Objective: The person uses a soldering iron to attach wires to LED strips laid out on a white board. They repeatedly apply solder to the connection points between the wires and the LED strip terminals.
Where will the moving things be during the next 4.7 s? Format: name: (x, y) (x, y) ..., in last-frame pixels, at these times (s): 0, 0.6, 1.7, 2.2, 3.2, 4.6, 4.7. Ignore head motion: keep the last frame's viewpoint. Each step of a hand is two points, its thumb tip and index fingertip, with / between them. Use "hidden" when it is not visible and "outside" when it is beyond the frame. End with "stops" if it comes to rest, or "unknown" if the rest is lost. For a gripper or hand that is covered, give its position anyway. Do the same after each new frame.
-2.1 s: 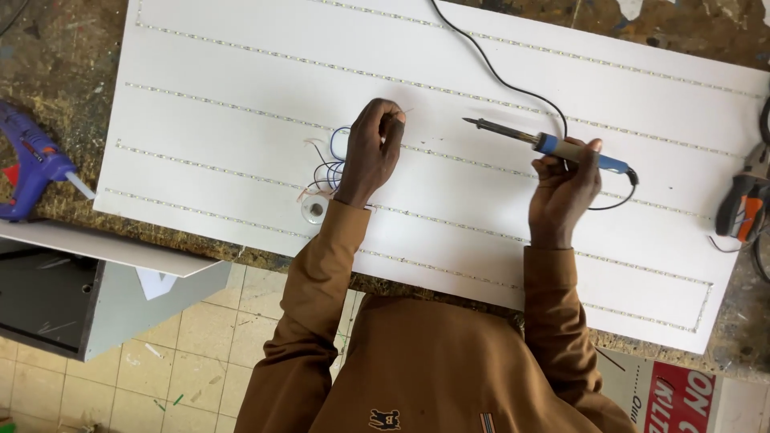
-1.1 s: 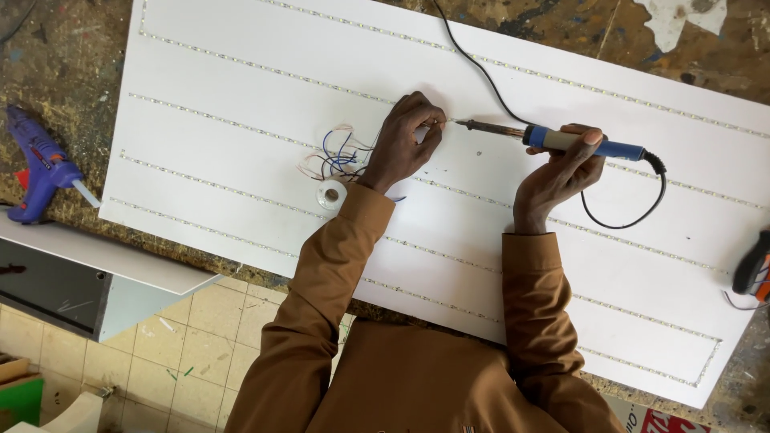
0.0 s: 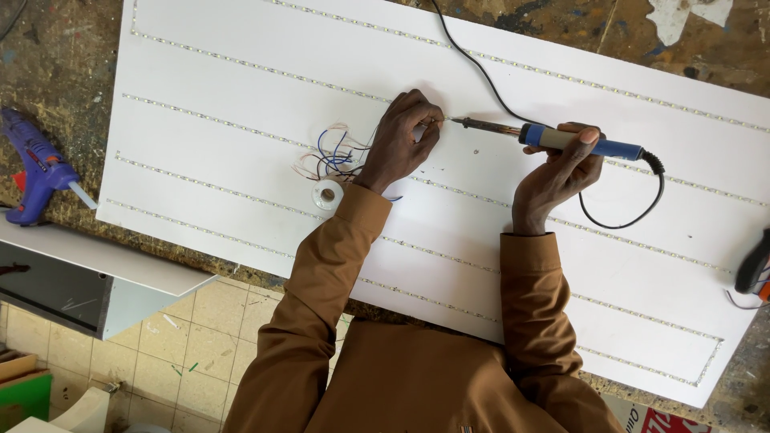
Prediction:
blue and grey soldering iron: (544, 137) (546, 138) (545, 137) (545, 138) (544, 138) (550, 122) (581, 118)
spool of solder wire: (327, 195) (327, 194) (327, 193) (326, 195) (328, 196) (337, 146) (333, 149)
left hand: (435, 124)/(440, 127) (437, 122)/(441, 127) (441, 116)/(445, 123) (441, 117)/(444, 124) (443, 118)/(445, 125) (437, 67)/(449, 61) (454, 47)/(464, 44)
right hand: (594, 139)/(558, 136) (594, 140)/(562, 136) (594, 140)/(562, 133) (597, 140)/(564, 134) (592, 140)/(559, 135) (609, 121)/(568, 117) (636, 129)/(596, 116)

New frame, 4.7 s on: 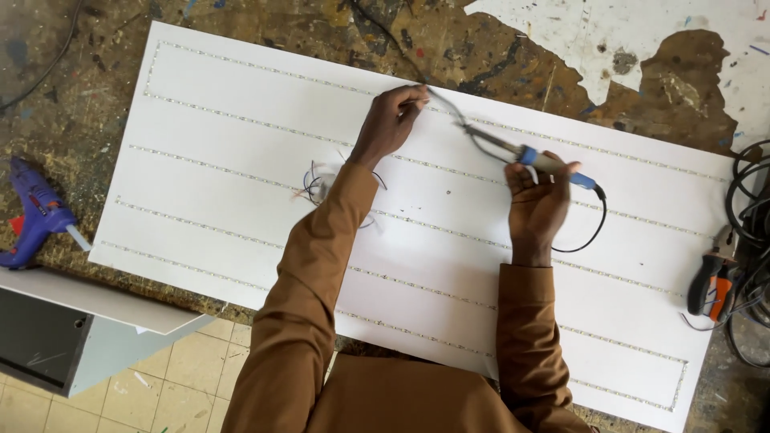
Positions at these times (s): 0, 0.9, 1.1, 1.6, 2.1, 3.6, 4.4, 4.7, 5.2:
blue and grey soldering iron: (532, 158) (506, 142) (503, 142) (504, 145) (502, 148) (494, 144) stops
spool of solder wire: (320, 186) (318, 166) stops
left hand: (423, 101)/(432, 99) (409, 103)/(416, 102) stops
right hand: (576, 165)/(544, 156) (544, 150)/(521, 140) (539, 148)/(518, 139) (540, 154)/(517, 144) (534, 151)/(514, 147) (524, 146)/(506, 143) stops

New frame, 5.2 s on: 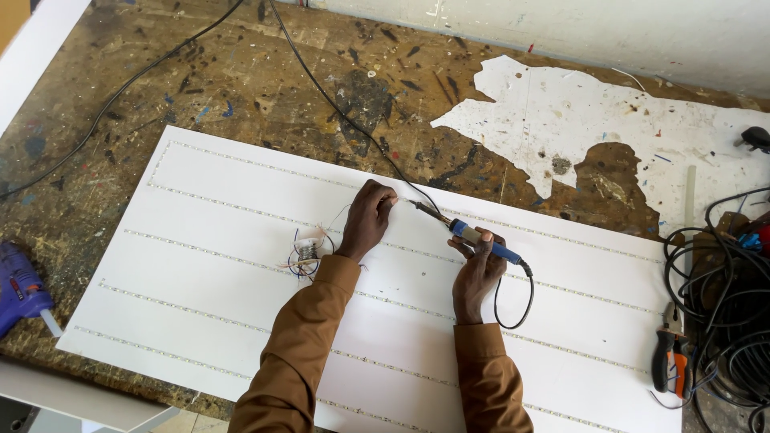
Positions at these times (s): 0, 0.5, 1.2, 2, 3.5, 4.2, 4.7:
blue and grey soldering iron: (464, 231) (465, 231) (465, 231) (465, 231) (485, 320) (466, 376) (478, 376)
spool of solder wire: (307, 251) (307, 251) (307, 249) (308, 250) (264, 277) stops
short blue wire: hidden hidden hidden hidden (323, 340) (322, 311) (333, 378)
left hand: (394, 196)/(395, 198) (395, 197)/(395, 200) (395, 199)/(395, 200) (396, 199)/(397, 201) (240, 285)/(237, 280) (329, 336)/(349, 329) (333, 374)/(335, 372)
right hand: (492, 234)/(476, 231) (490, 233)/(475, 230) (492, 234)/(476, 230) (491, 233)/(475, 229) (523, 330)/(497, 321) (502, 383)/(477, 372) (513, 376)/(488, 369)

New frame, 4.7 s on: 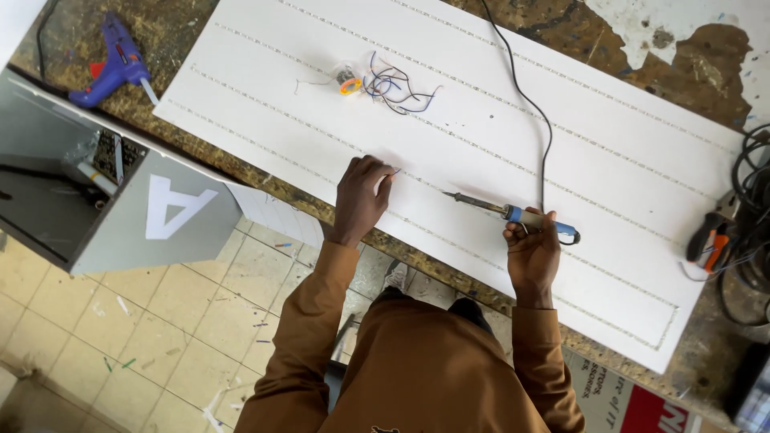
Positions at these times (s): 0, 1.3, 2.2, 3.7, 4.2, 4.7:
blue and grey soldering iron: (519, 215) (441, 151) stops
short blue wire: (395, 172) (406, 216) stops
left hand: (392, 175)/(394, 176) (412, 221)/(414, 226) stops
right hand: (553, 217)/(529, 210) (459, 117)/(449, 139) stops

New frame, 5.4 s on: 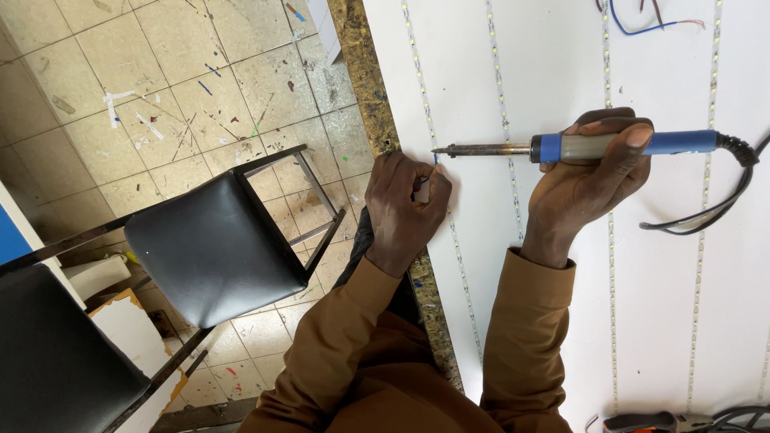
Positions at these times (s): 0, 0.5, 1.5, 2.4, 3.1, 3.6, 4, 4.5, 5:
blue and grey soldering iron: (567, 148) (572, 148) (576, 148) (598, 149) (645, 182) (627, 258) (590, 278) (619, 236) (626, 189)
short blue wire: (436, 160) (435, 160) (436, 159) (434, 166) (424, 216) (436, 168) stops
short dark brown wire: hidden hidden hidden hidden hidden hidden outside outside (453, 188)
left hand: (434, 167)/(427, 184) (434, 166)/(426, 185) (433, 167)/(426, 182) (428, 181)/(428, 179) (432, 223)/(433, 206) (522, 32)/(554, 39) outside outside (452, 191)/(439, 209)
right hand: (649, 135)/(589, 144) (659, 138)/(594, 139) (662, 139)/(598, 140) (701, 144)/(623, 144) (734, 198)/(673, 181) (675, 296)/(649, 265) (621, 318)/(605, 285) (668, 265)/(637, 243) (711, 191)/(654, 184)

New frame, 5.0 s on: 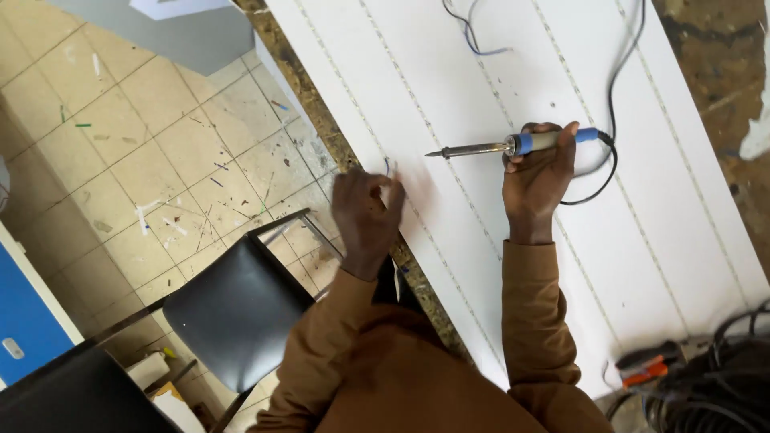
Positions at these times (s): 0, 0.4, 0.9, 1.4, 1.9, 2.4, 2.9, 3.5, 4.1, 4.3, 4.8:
blue and grey soldering iron: (523, 143) (468, 91) (473, 93) (464, 99) (462, 98) (462, 99) (463, 98) (465, 96) (470, 94) (471, 93) (486, 89)
right hand: (576, 125)/(539, 134) (515, 59)/(479, 74) (513, 56)/(488, 79) (495, 62)/(476, 89) (492, 62)/(473, 89) (493, 62)/(473, 88) (495, 62)/(476, 87) (497, 61)/(478, 84) (502, 58)/(482, 81) (505, 60)/(483, 80) (531, 53)/(499, 75)

